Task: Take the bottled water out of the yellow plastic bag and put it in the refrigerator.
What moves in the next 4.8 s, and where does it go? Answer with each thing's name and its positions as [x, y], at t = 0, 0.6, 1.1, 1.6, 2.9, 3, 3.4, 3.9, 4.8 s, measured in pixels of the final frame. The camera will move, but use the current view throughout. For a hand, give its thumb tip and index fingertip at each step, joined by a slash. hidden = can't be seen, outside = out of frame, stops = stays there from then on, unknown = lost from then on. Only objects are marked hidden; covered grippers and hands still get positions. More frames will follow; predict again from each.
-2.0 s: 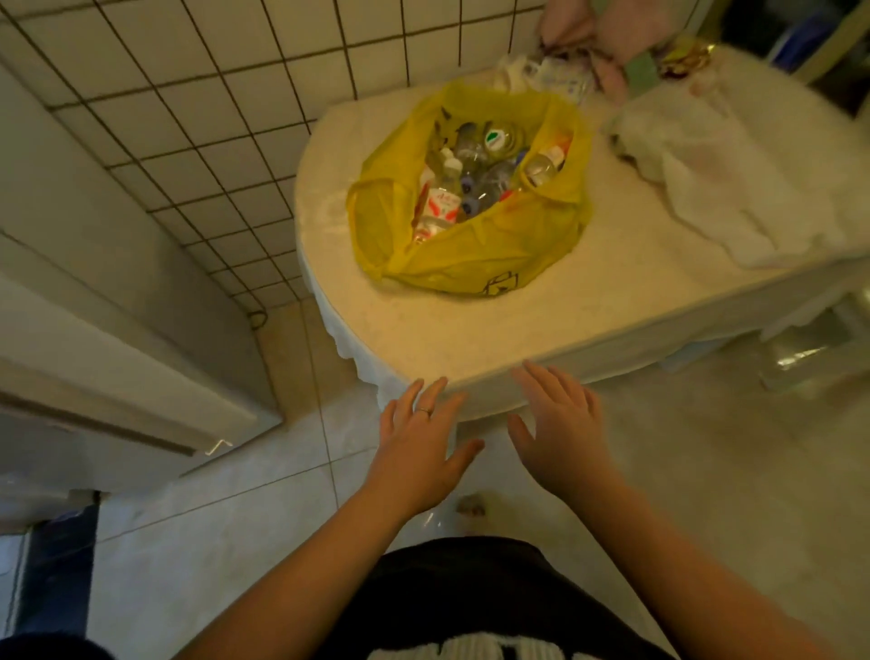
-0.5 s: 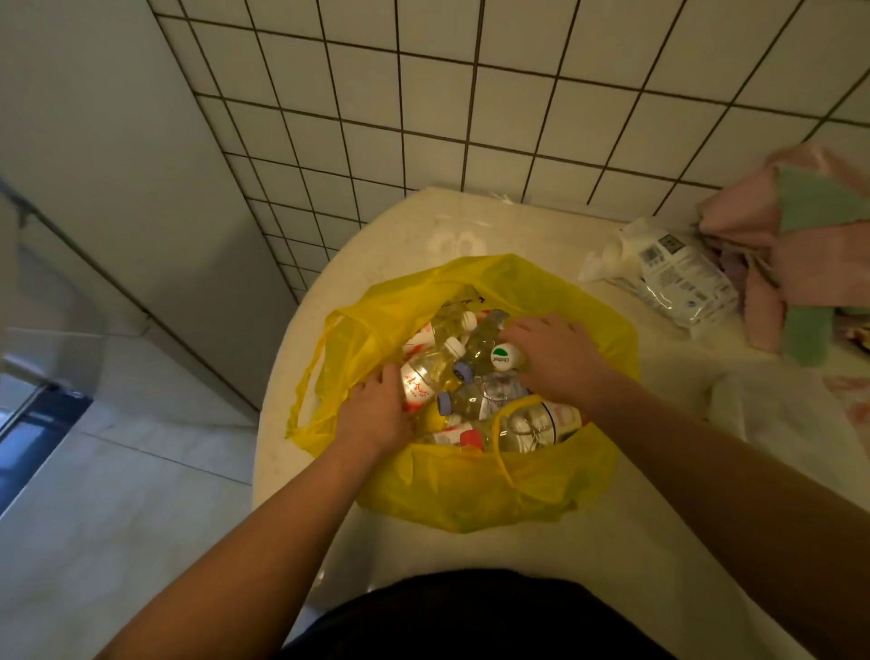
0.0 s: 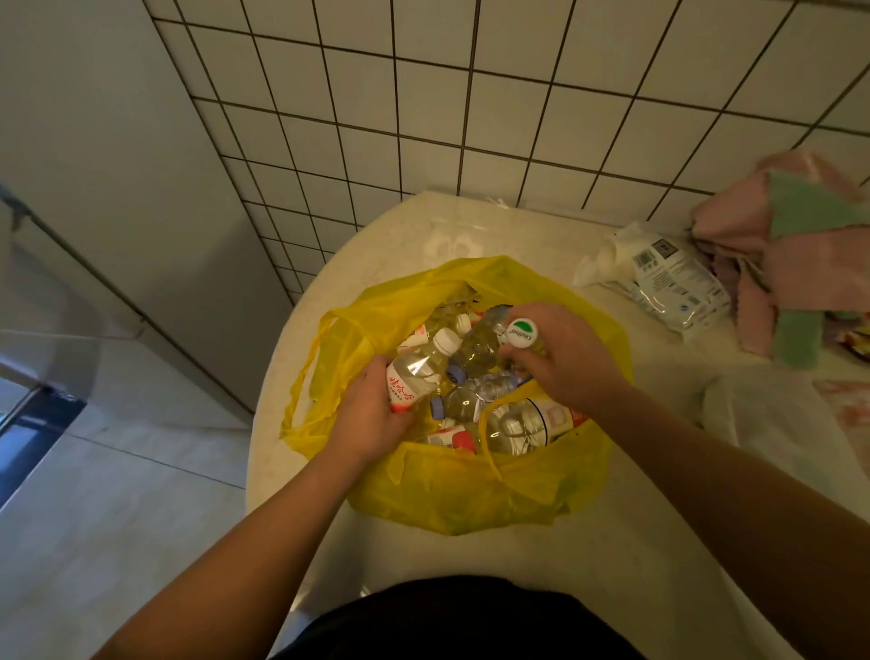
clear water bottle with white cap and red-white label: [408, 380] [406, 377] [334, 548] outside hidden outside outside outside outside
water bottle with dark green label: [518, 346] [574, 370] [523, 560] outside hidden hidden outside outside outside
left hand: [418, 413]/[399, 369] [441, 395]/[401, 332] [387, 512]/[347, 434] outside outside outside outside outside outside
right hand: [502, 348]/[508, 324] [625, 291]/[599, 288] [535, 399]/[536, 407] outside outside outside outside outside outside

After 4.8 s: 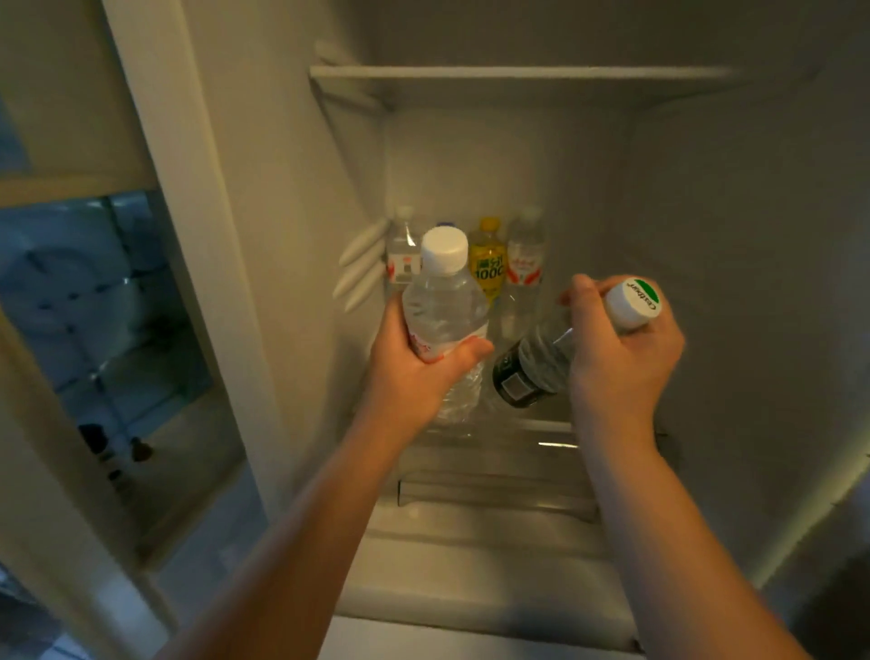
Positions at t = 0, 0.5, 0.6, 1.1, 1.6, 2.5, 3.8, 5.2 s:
clear water bottle with white cap and red-white label: [446, 333] [474, 316] [478, 316] [479, 310] [437, 283] [404, 272] [374, 329] hidden
water bottle with dark green label: [557, 354] [539, 315] [536, 312] [528, 309] [558, 291] [562, 271] [563, 318] hidden
left hand: [490, 343]/[441, 282] [492, 313]/[473, 284] [497, 317]/[478, 288] [500, 385]/[467, 335] [457, 346]/[417, 321] [393, 339]/[387, 335] outside/[383, 654] unknown
right hand: [580, 281]/[585, 298] [537, 248]/[540, 256] [524, 253]/[527, 251] [503, 346]/[524, 316] [525, 351]/[546, 334] [552, 337]/[565, 336] outside/[503, 657] unknown

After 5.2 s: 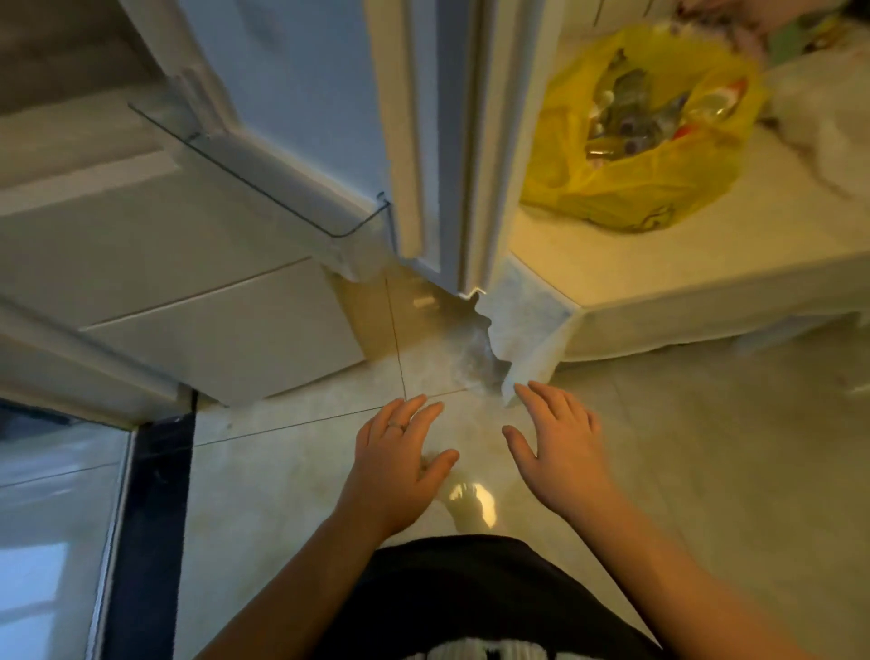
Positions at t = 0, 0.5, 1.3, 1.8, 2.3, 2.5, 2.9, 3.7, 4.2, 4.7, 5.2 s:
clear water bottle with white cap and red-white label: hidden hidden [670, 146] [670, 146] [670, 146] [670, 146] [670, 146] [670, 146] [672, 150] [702, 96] [731, 114]
water bottle with red cap: [711, 106] [711, 106] [711, 106] [711, 106] [711, 106] [711, 106] [711, 106] [706, 113] [727, 89] [767, 39] [787, 76]
yellow plastic bag: [639, 133] [639, 133] [639, 133] [626, 133] [624, 139] [619, 147] [606, 155] [580, 185] [558, 190] stops
left hand: [452, 446]/[438, 399] [627, 351]/[610, 322] [660, 191]/[636, 176] [692, 165]/[663, 138] [716, 164]/[705, 167] [738, 166]/[719, 181] [713, 162]/[710, 174] [637, 204]/[601, 189] [663, 184]/[626, 163] [711, 131]/[663, 138] [761, 136]/[687, 154]
right hand: [507, 428]/[517, 390] [671, 348]/[679, 329] [716, 162]/[714, 122] [700, 114]/[663, 112] [770, 82]/[753, 92] [792, 115]/[776, 127] [763, 104]/[734, 106] [692, 143]/[664, 128] [709, 115]/[697, 104] outside outside

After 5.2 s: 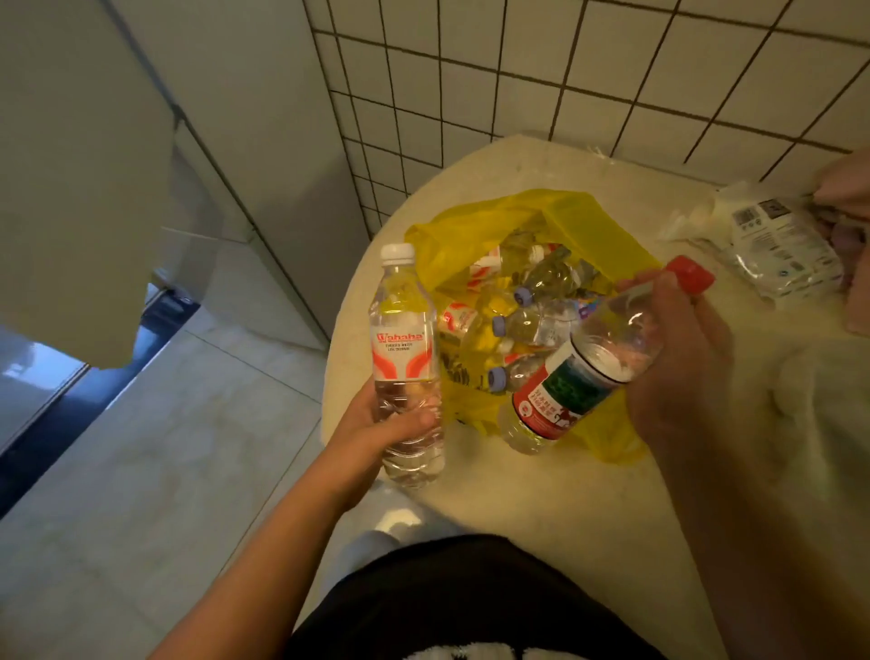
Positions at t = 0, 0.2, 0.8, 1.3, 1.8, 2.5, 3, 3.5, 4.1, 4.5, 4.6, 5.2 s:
clear water bottle with white cap and red-white label: [405, 365] [340, 415] outside outside outside outside outside outside outside outside outside outside
water bottle with red cap: [587, 367] [509, 398] outside outside outside outside outside outside outside outside outside outside
left hand: [437, 416]/[424, 374] [381, 459]/[378, 409] outside outside outside outside outside outside outside outside outside outside
right hand: [665, 276]/[631, 286] [543, 310]/[524, 313] outside outside outside outside outside outside outside outside outside outside

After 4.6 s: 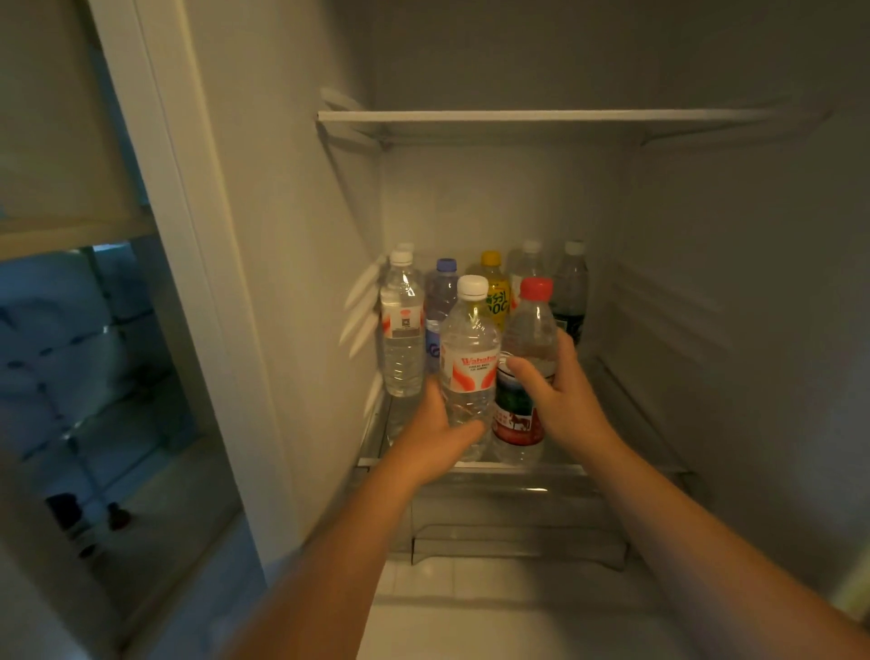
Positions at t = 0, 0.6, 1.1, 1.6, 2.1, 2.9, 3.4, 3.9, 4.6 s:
clear water bottle with white cap and red-white label: [470, 367] [456, 353] [444, 325] [445, 323] [445, 326] [445, 326] hidden hidden hidden
water bottle with red cap: [523, 374] [509, 358] [488, 326] [487, 325] [490, 323] [490, 323] hidden hidden hidden
left hand: [496, 417]/[462, 366] [469, 413]/[437, 395] [439, 385]/[436, 402] [441, 385]/[437, 406] [440, 479]/[422, 453] outside unknown
right hand: [509, 359]/[526, 323] [498, 426]/[505, 404] [489, 389]/[497, 399] [487, 388]/[494, 400] [496, 462]/[494, 441] outside unknown

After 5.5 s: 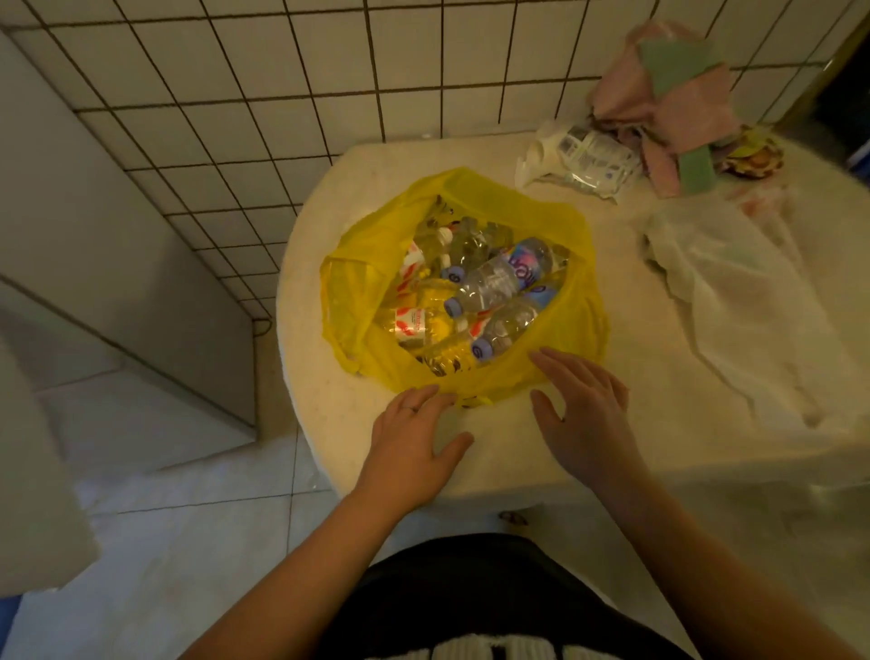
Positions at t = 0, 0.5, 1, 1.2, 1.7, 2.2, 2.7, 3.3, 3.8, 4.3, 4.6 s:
Ganten water bottle with purple cap: [514, 321] [514, 321] [518, 315] [519, 317] [518, 302] [493, 279] [481, 337] outside hidden hidden hidden
Ganten water bottle with purple cap: [500, 279] [494, 284] [482, 297] [480, 300] [495, 269] [535, 216] [532, 309] [403, 486] outside outside outside
left hand: [470, 433]/[455, 396] [502, 352]/[477, 332] [501, 330]/[492, 340] [500, 336]/[493, 351] [484, 303]/[479, 322] [489, 239]/[462, 244] [441, 295]/[422, 302] outside unknown
right hand: [536, 396]/[533, 357] [523, 287]/[503, 276] [502, 293]/[471, 268] [503, 299]/[475, 275] [511, 279]/[494, 237] [540, 229]/[548, 174] [546, 252]/[521, 256] [354, 502]/[341, 481] outside outside outside

